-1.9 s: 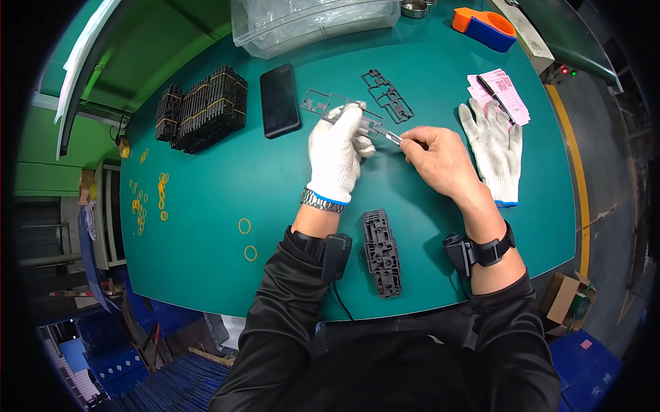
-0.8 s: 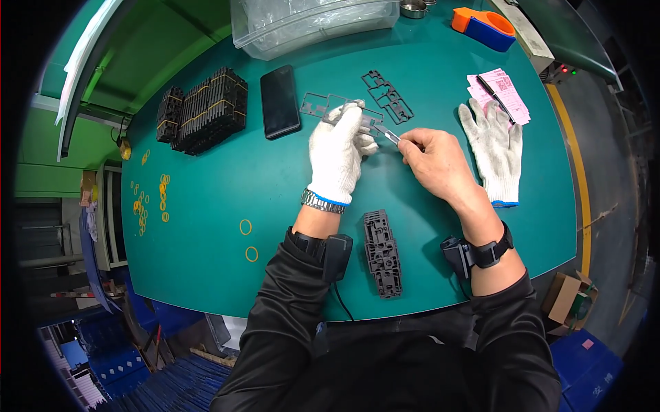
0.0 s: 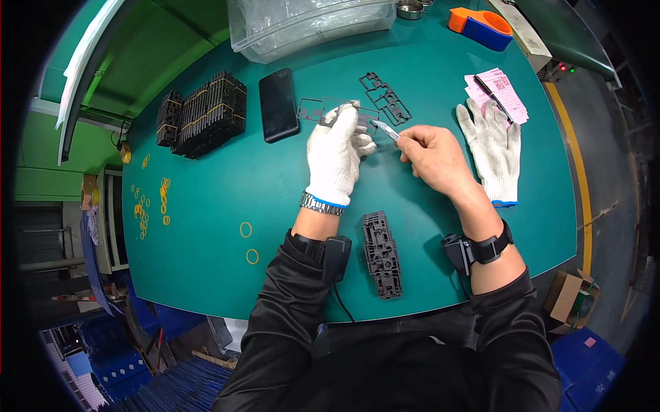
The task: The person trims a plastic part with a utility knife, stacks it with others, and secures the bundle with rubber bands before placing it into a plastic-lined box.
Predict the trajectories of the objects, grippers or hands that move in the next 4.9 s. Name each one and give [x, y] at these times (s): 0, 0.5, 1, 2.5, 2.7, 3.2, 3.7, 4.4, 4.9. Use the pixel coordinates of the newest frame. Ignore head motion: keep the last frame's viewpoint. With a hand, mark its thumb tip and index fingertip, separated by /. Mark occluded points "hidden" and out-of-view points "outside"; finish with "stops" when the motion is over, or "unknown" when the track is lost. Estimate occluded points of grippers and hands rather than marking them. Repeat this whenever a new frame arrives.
thin black plastic frame part: [338, 113] [337, 114] [337, 115] [338, 114] [337, 114] [339, 114] [338, 115] [339, 115] [361, 120]
slim metal utility knife: [401, 141] [395, 148] [395, 150] [394, 161] [397, 158] [392, 161] [396, 158] [399, 161] [419, 144]
left hand: [345, 107]/[354, 106] [346, 109]/[353, 108] [346, 110]/[353, 109] [347, 110]/[353, 107] [345, 111]/[353, 108] [350, 111]/[356, 108] [347, 111]/[353, 109] [347, 111]/[353, 107] [371, 119]/[378, 117]
right hand: [400, 139]/[399, 146] [393, 146]/[392, 149] [392, 146]/[391, 151] [386, 145]/[385, 153] [391, 142]/[389, 150] [385, 144]/[383, 153] [391, 143]/[389, 150] [396, 132]/[388, 140] [391, 126]/[400, 134]

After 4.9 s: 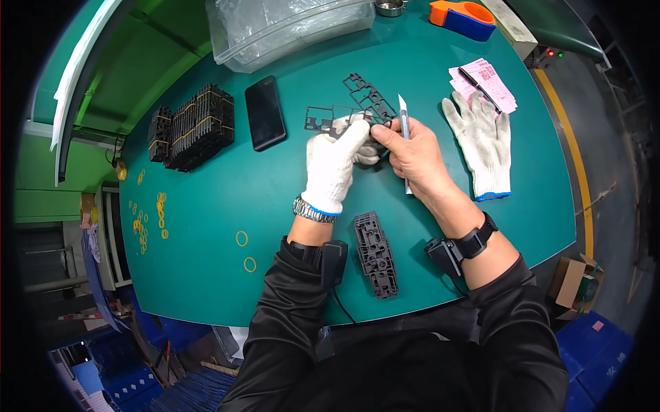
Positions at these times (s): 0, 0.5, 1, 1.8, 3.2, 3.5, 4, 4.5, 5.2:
slim metal utility knife: [406, 142] [403, 143] [404, 143] [404, 145] [404, 145] [404, 144] [405, 143] [405, 143] [421, 131]
left hand: [356, 121]/[364, 118] [355, 118]/[364, 113] [355, 118]/[363, 113] [357, 119]/[365, 113] [357, 120]/[364, 112] [359, 119]/[364, 111] [363, 121]/[368, 114] [364, 122]/[369, 114] [366, 128]/[375, 125]
right hand: [377, 126]/[387, 133] [380, 140]/[384, 139] [379, 136]/[382, 139] [378, 137]/[382, 139] [379, 140]/[383, 142] [380, 137]/[383, 140] [383, 131]/[384, 141] [383, 131]/[385, 142] [390, 122]/[393, 127]

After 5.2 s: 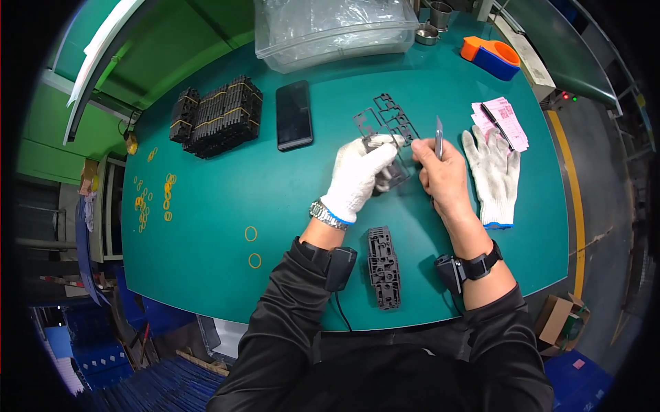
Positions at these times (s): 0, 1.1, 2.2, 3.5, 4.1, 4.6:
thin black plastic frame part: [379, 147] [402, 173] [404, 174] [399, 177] [398, 175] [391, 164]
slim metal utility knife: [438, 157] [446, 155] [443, 158] [429, 155] [440, 161] [454, 167]
left hand: [390, 147]/[397, 145] [406, 165]/[408, 164] [408, 165]/[406, 173] [402, 161]/[405, 166] [405, 156]/[406, 165] [403, 153]/[406, 159]
right hand: [412, 144]/[413, 149] [418, 139]/[420, 138] [419, 137]/[422, 149] [414, 133]/[412, 143] [418, 134]/[418, 142] [446, 132]/[448, 138]

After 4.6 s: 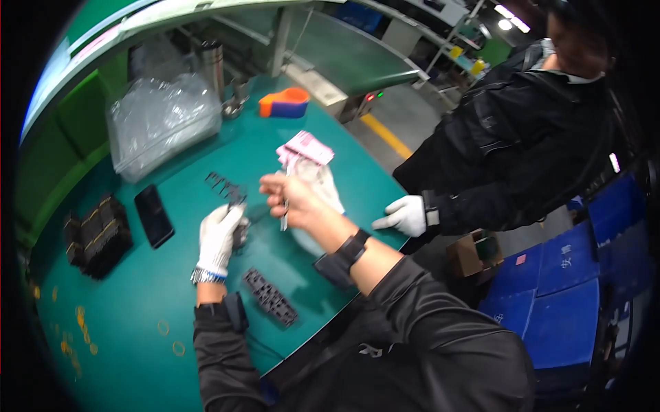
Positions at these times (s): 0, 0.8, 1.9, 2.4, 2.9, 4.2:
thin black plastic frame part: [239, 218] [248, 219] [248, 210] [246, 206] [251, 207] [261, 194]
slim metal utility knife: [284, 198] [270, 203] [264, 202] [264, 197] [274, 193] [282, 186]
left hand: [244, 206]/[248, 211] [242, 204]/[246, 203] [242, 204]/[247, 197] [245, 205]/[246, 193] [248, 208]/[245, 193] [241, 205]/[244, 200]
right hand: [267, 176]/[271, 180] [242, 195]/[250, 192] [237, 189]/[248, 190] [241, 184]/[243, 188] [250, 186]/[251, 184] [260, 172]/[261, 172]

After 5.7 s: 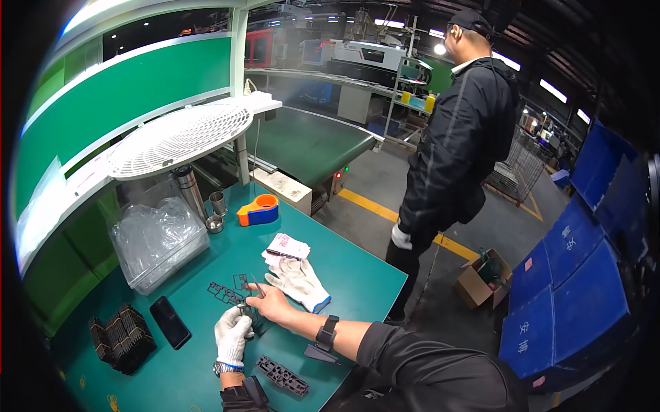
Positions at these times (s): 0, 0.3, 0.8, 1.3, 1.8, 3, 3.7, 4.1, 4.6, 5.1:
thin black plastic frame part: [247, 299] [245, 300] [248, 300] [248, 316] [245, 327] [294, 357] [298, 383] [288, 378] [283, 375] [281, 375]
slim metal utility knife: [263, 299] [261, 301] [264, 297] [260, 304] [253, 318] [333, 347] [295, 346] [293, 343] [284, 340] [295, 331]
left hand: [246, 318]/[244, 308] [245, 318]/[243, 309] [241, 317]/[240, 309] [238, 314]/[237, 304] [233, 316]/[232, 308] [239, 350]/[234, 339] [301, 392]/[299, 387] [291, 384]/[295, 383] [286, 385]/[290, 392] outside
right hand: [247, 300]/[245, 285] [246, 306]/[244, 286] [247, 303]/[249, 287] [244, 307]/[242, 299] [247, 325]/[243, 316] [313, 357]/[309, 351] [276, 360]/[273, 354] [278, 357]/[273, 351] [269, 352]/[268, 349] [276, 339]/[274, 332]

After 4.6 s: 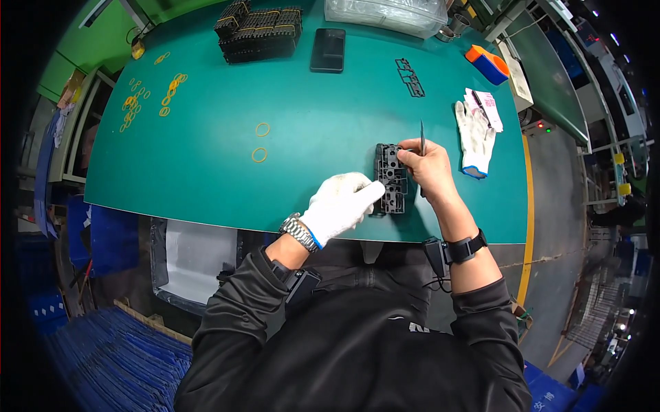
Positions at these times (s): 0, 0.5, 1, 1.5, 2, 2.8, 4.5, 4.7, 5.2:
slim metal utility knife: [422, 158] [436, 163] [458, 198] [465, 192] [472, 186] [469, 186] [417, 179] stops
left hand: [383, 189]/[372, 199] [306, 181]/[310, 185] [190, 265]/[196, 260] [296, 321]/[297, 311] [304, 316]/[306, 312] [305, 315]/[307, 312] [380, 166]/[366, 145] [380, 168]/[366, 147] [381, 165]/[365, 141]
right hand: [398, 152]/[399, 149] [414, 151]/[417, 144] [449, 171]/[443, 171] [454, 165]/[449, 166] [462, 159]/[459, 161] [460, 157]/[457, 163] [397, 171]/[399, 163] [396, 171]/[397, 164] [396, 169]/[397, 168]

